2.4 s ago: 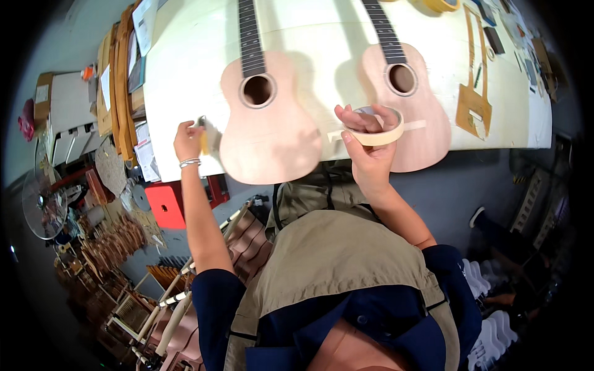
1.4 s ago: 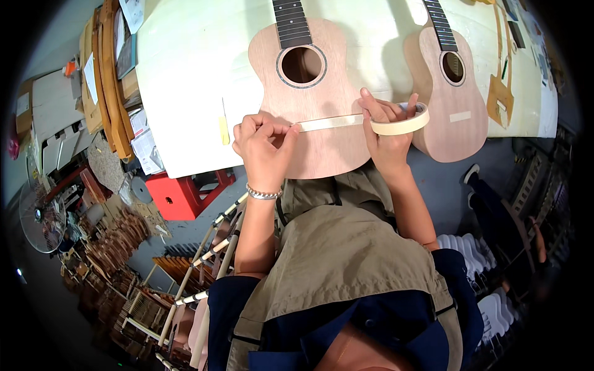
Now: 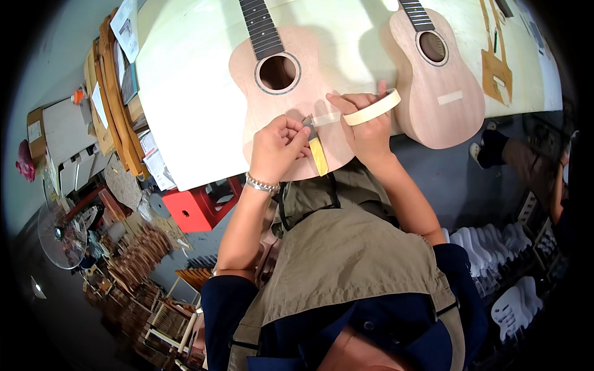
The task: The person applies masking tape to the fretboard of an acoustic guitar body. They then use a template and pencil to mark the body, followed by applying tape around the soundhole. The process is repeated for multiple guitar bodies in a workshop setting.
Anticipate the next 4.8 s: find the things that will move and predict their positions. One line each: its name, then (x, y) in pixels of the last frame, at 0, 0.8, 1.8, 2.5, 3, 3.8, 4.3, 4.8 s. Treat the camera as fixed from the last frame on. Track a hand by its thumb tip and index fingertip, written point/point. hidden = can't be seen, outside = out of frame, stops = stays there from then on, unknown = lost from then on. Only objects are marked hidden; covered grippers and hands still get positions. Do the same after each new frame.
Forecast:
small wooden guitar with dark fretboard: (278, 72) (278, 72) (232, 139) (248, 130) stops
small wooden guitar with dark fretboard: (432, 48) (432, 48) outside outside stops
yellow-handled knife: (316, 148) (213, 64) stops
cream masking tape roll: (373, 108) (479, 16) (467, 12) stops
yellow masking tape roll: hidden outside outside outside (419, 67) (434, 71) (432, 73) (431, 78)
left hand: (307, 130)/(303, 133) (188, 85)/(194, 86) (272, 139)/(288, 102) (378, 89)/(353, 58) (340, 102)/(341, 105) (243, 129)/(215, 126) (271, 138)/(239, 121) (336, 75)/(313, 47)
right hand: (346, 111)/(331, 96) (467, 28)/(475, 20) outside (424, 2)/outside (451, 69)/(437, 46) (413, 72)/(438, 41) (407, 75)/(433, 44) (402, 77)/(413, 50)

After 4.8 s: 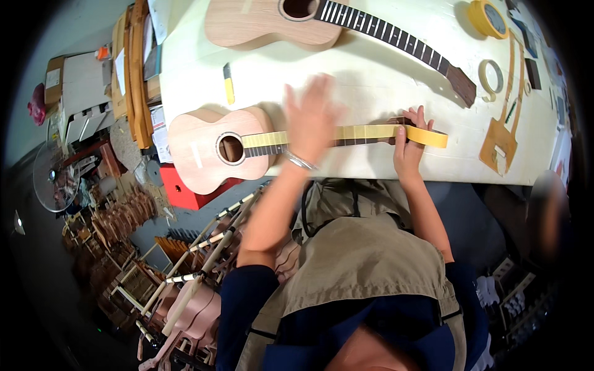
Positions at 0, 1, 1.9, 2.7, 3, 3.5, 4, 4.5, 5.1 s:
yellow-handled knife: (228, 83) (367, 142) hidden (353, 152) (353, 152) (353, 152) (366, 148) (366, 139) (345, 74)
yellow masking tape roll: (426, 136) (422, 131) (453, 133) (439, 128) (435, 126) (432, 126) (431, 126) (427, 144) (467, 106)
left hand: (336, 114)/(322, 84) (367, 142)/(356, 120) (271, 160)/(268, 160) (246, 148)/(236, 143) (273, 164)/(241, 142) (378, 164)/(386, 140) (362, 149)/(356, 131) (365, 138)/(354, 117) (409, 109)/(395, 67)
right hand: (400, 127)/(418, 105) (393, 125)/(401, 105) (469, 138)/(469, 114) (418, 122)/(452, 99) (413, 120)/(453, 100) (406, 117)/(439, 98) (404, 118)/(427, 97) (390, 141)/(401, 121) (455, 102)/(473, 86)

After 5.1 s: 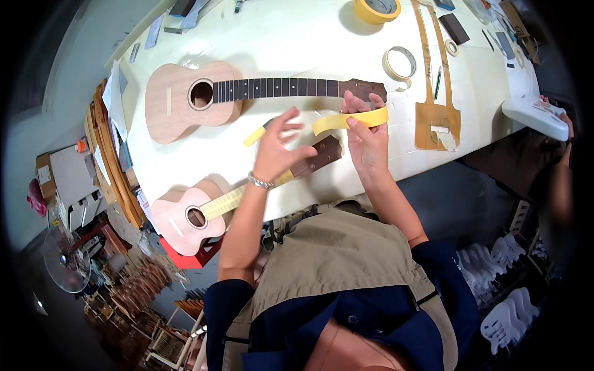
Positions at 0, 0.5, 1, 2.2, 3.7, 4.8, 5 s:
yellow-handled knife: (257, 134) (257, 134) (257, 134) (263, 130) hidden (313, 123) (313, 123)
yellow masking tape roll: (365, 117) (400, 91) (376, 90) (375, 89) (345, 103) (390, 96) (390, 95)
left hand: (312, 144)/(294, 111) (226, 95)/(225, 95) (214, 95)/(191, 83) (264, 138)/(260, 131) (310, 116)/(306, 114) (231, 114)/(209, 89) (245, 121)/(217, 91)
right hand: (349, 120)/(368, 94) (410, 97)/(415, 77) (357, 91)/(396, 69) (363, 91)/(378, 72) (372, 115)/(366, 97) (371, 91)/(410, 77) (367, 90)/(407, 77)

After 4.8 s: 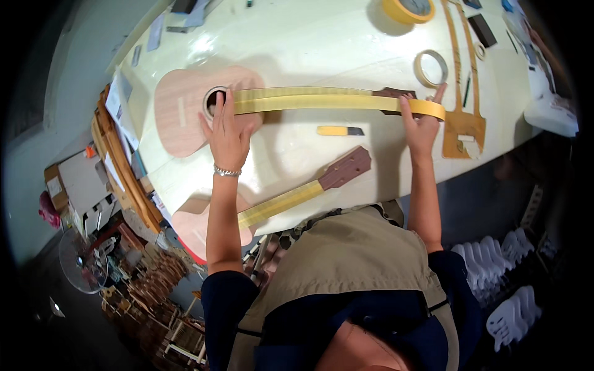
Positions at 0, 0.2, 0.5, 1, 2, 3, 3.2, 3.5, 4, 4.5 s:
small wooden guitar with dark fretboard: (243, 219) (243, 219) (243, 219) (243, 219) (243, 219) (135, 223) (162, 287) (200, 333) (230, 339) (295, 366)
small wooden guitar with dark fretboard: (236, 102) (236, 102) (236, 102) (236, 102) (236, 102) (274, 232) (278, 269) (237, 265) (223, 259) outside
yellow masking tape roll: (424, 109) (424, 108) (420, 109) (422, 111) (364, 37) (363, 44) stops
left hand: (253, 121)/(227, 96) (268, 129)/(236, 97) (353, 137)/(342, 98) (347, 131)/(344, 117) (334, 133)/(339, 114) (80, 197)/(69, 178) (103, 264)/(86, 247) (153, 301)/(121, 282) (192, 314)/(160, 303) outside
right hand: (404, 99)/(443, 86) (400, 98)/(440, 86) (393, 98)/(428, 84) (396, 100)/(421, 85) (357, 67)/(352, 53) (363, 219)/(357, 198) outside (158, 350)/(146, 346) (185, 341)/(112, 267) (195, 250)/(193, 238)

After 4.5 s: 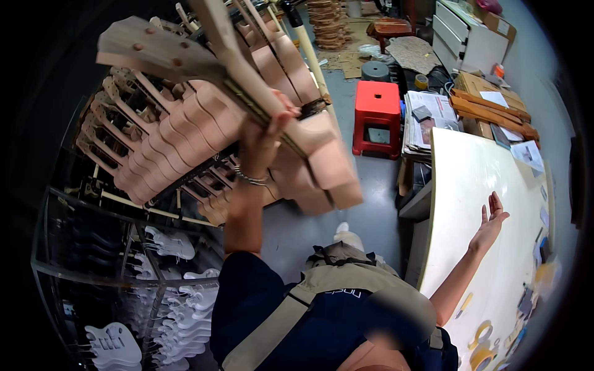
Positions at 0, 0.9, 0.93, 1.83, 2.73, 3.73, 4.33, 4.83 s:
small wooden guitar with dark fretboard: (288, 162) (226, 88) (226, 89) (234, 84) hidden hidden hidden hidden
small wooden guitar with dark fretboard: (316, 144) (245, 77) (245, 78) (252, 74) hidden hidden hidden hidden
small wooden guitar with black fretboard: hidden hidden hidden (189, 107) (243, 179) (474, 237) (478, 244) (478, 244)
small wooden guitar with brown fretboard: hidden hidden hidden (213, 96) (273, 174) (444, 340) (456, 328) (456, 328)
yellow-handled knife: (464, 304) (464, 304) (464, 304) (464, 304) (464, 304) (464, 304) (474, 293) (480, 288)
left hand: (289, 112)/(289, 105) (207, 32)/(213, 31) (208, 33)/(215, 33) (208, 75)/(192, 75) (250, 164)/(254, 137) (512, 234)/(509, 236) (462, 285)/(470, 281) (426, 293)/(436, 278)
right hand: (509, 213)/(496, 194) (444, 163)/(436, 159) (441, 161)/(433, 158) (414, 165)/(414, 164) (306, 203)/(320, 169) (485, 332)/(476, 328) outside outside

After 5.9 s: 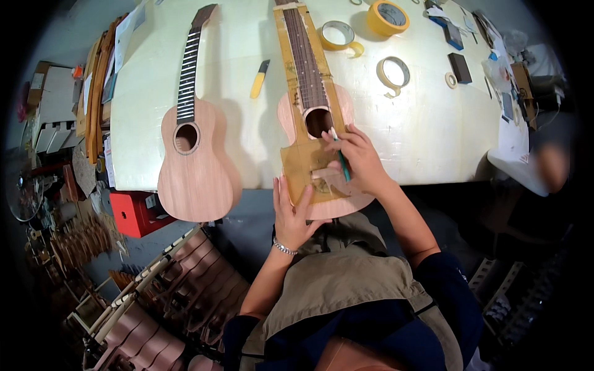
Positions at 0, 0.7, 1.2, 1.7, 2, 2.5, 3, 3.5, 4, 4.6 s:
amber guitar marking template: (316, 139) (318, 142) (317, 141) (188, 129) (178, 123) (188, 151) (188, 150) (187, 150) (194, 118) (424, 131)
green pencil: (341, 156) (355, 167) (368, 148) (200, 140) (163, 148) (187, 194) (166, 192) (159, 181) (219, 148) (457, 153)
left hand: (328, 218)/(308, 185) (331, 219)/(311, 186) (323, 227)/(301, 185) (190, 212)/(165, 182) (210, 225)/(172, 187) (211, 221)/(186, 188) (209, 220)/(189, 187) (208, 220)/(188, 188) (191, 209)/(164, 172) unknown
right hand: (330, 166)/(333, 148) (344, 173)/(346, 168) (365, 138)/(372, 145) (237, 127)/(250, 137) (206, 154)/(202, 136) (210, 206)/(212, 198) (196, 189)/(193, 185) (197, 178)/(199, 175) (255, 137)/(272, 153) (442, 149)/(445, 151)

